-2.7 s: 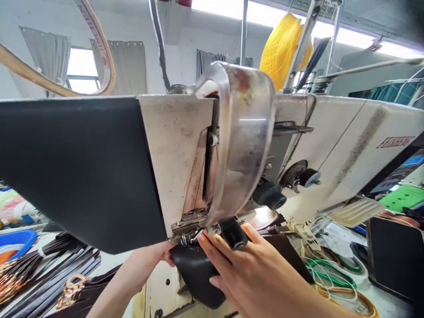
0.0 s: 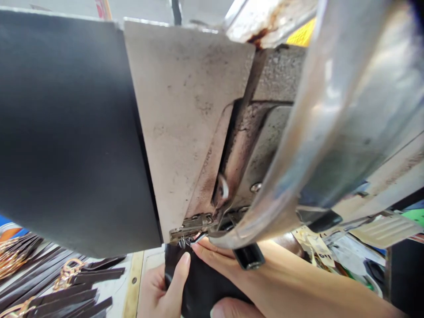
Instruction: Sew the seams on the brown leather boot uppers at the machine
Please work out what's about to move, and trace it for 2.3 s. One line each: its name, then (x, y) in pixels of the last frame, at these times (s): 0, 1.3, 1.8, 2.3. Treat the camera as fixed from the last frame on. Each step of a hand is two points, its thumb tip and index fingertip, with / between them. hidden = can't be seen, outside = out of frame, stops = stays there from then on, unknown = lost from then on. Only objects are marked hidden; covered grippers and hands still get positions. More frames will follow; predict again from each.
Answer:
dark brown leather boot upper: (199, 284) (181, 284) (182, 286) (186, 291)
left hand: (188, 255)/(186, 295) (186, 264)/(191, 254) unknown

